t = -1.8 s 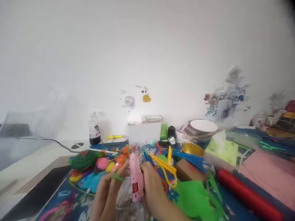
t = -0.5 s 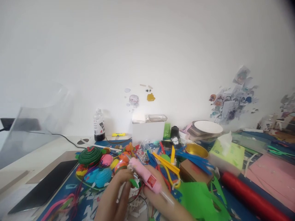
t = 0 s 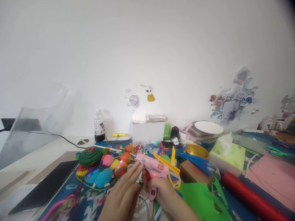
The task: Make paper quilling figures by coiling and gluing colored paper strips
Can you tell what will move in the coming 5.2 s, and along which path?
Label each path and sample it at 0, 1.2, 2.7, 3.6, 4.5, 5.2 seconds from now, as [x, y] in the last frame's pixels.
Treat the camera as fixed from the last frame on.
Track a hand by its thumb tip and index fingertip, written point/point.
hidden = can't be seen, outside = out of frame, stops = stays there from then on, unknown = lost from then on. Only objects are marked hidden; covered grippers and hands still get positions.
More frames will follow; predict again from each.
pink hot glue gun: [151, 169] [154, 167] [147, 172] [146, 175] [147, 173] hidden
left hand: [137, 191]/[145, 188] [143, 195]/[149, 190] [139, 202]/[144, 187] [135, 197]/[141, 188] [135, 202]/[140, 194] [136, 197]/[143, 190]
right hand: [149, 185]/[146, 181] [152, 181]/[150, 183] [143, 189]/[137, 175] [144, 195]/[141, 185] [142, 192]/[141, 188] unknown

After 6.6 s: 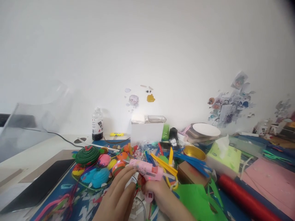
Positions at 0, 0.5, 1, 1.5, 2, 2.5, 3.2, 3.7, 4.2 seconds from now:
pink hot glue gun: [147, 172] [148, 172] [148, 174] [144, 176] [141, 184] [152, 167] [152, 169] stops
left hand: [131, 191]/[138, 186] [133, 192]/[139, 188] [131, 189]/[137, 188] [126, 185]/[133, 183] [124, 178]/[130, 178] [120, 173]/[121, 178] [119, 171]/[121, 174] stops
right hand: [143, 188]/[143, 185] [139, 187]/[139, 182] [143, 187]/[139, 180] [145, 187]/[144, 184] [138, 193]/[136, 194] [152, 168]/[145, 175] unknown

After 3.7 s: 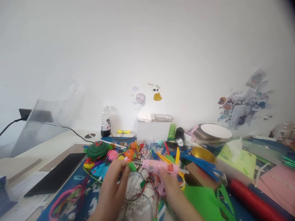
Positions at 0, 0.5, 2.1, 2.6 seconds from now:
small green paper leaf: [132, 166] [131, 166] [123, 166] [122, 167]
left hand: [129, 168]/[131, 170] [128, 167]/[130, 170] [131, 165]/[131, 164] [131, 164]/[130, 165]

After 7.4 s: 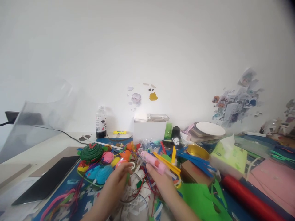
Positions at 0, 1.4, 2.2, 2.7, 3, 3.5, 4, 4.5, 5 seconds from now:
pink hot glue gun: [153, 162] [154, 169] [154, 170] [153, 171] stops
small green paper leaf: [129, 179] [129, 166] [128, 166] [127, 165] [127, 166] [124, 165] [122, 164] stops
left hand: [129, 172]/[132, 166] [126, 166]/[125, 178] [126, 165]/[124, 178] [126, 165]/[123, 177] [125, 164]/[122, 177] [123, 164]/[121, 178] [122, 163]/[119, 176] stops
right hand: [148, 164]/[149, 168] [151, 167]/[150, 174] [148, 171]/[149, 173] [148, 173]/[150, 172] [147, 172]/[148, 176] [147, 173]/[146, 173] [148, 173]/[148, 177] [147, 173]/[146, 173] [147, 173]/[146, 171]

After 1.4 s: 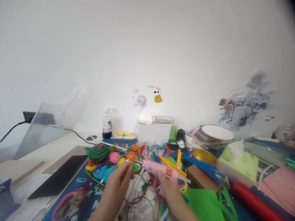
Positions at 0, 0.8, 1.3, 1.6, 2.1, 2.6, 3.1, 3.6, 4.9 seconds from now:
pink hot glue gun: [160, 171] [160, 172] [159, 173] [159, 173] [159, 173] [158, 174] [158, 175] [158, 174] [154, 167]
small green paper leaf: [135, 166] [135, 166] [134, 166] [133, 167] [131, 165] [130, 164] [129, 163] [129, 163] [122, 158]
left hand: [133, 166]/[131, 178] [132, 165]/[131, 178] [133, 165]/[130, 178] [132, 164]/[129, 177] [130, 164]/[128, 178] [129, 163]/[126, 176] [128, 163]/[125, 177] [127, 162]/[126, 175] [121, 157]/[119, 173]
right hand: [157, 169]/[156, 176] [154, 172]/[154, 175] [154, 174]/[155, 174] [154, 173]/[154, 178] [153, 175]/[152, 175] [154, 175]/[154, 178] [153, 175]/[152, 175] [153, 175]/[152, 172] [152, 170]/[155, 176]

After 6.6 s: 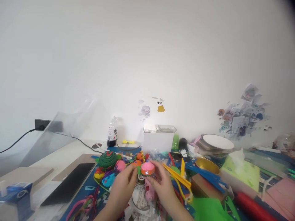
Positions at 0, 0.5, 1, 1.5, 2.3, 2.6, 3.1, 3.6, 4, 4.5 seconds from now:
small green paper leaf: [139, 170] [139, 171] [139, 171] [139, 171] [139, 171] [139, 171] [138, 171] [138, 178] hidden hidden
pink and orange quilled paper figure: [147, 169] [148, 169] [148, 170] [147, 170] [148, 170] [148, 170] [147, 170] [148, 180] [150, 194] [143, 195]
left hand: [138, 169]/[136, 179] [138, 168]/[137, 179] [140, 169]/[140, 177] [139, 169]/[140, 170] [140, 168]/[140, 170] [140, 168]/[141, 171] [143, 168]/[142, 162] [148, 176]/[146, 171] [151, 190]/[153, 182] [143, 195]/[147, 185]
right hand: [149, 177]/[150, 163] [148, 177]/[149, 163] [148, 177]/[149, 163] [147, 177]/[149, 163] [147, 178]/[149, 163] [147, 178]/[149, 164] [146, 178]/[149, 164] [161, 174]/[157, 168] outside outside

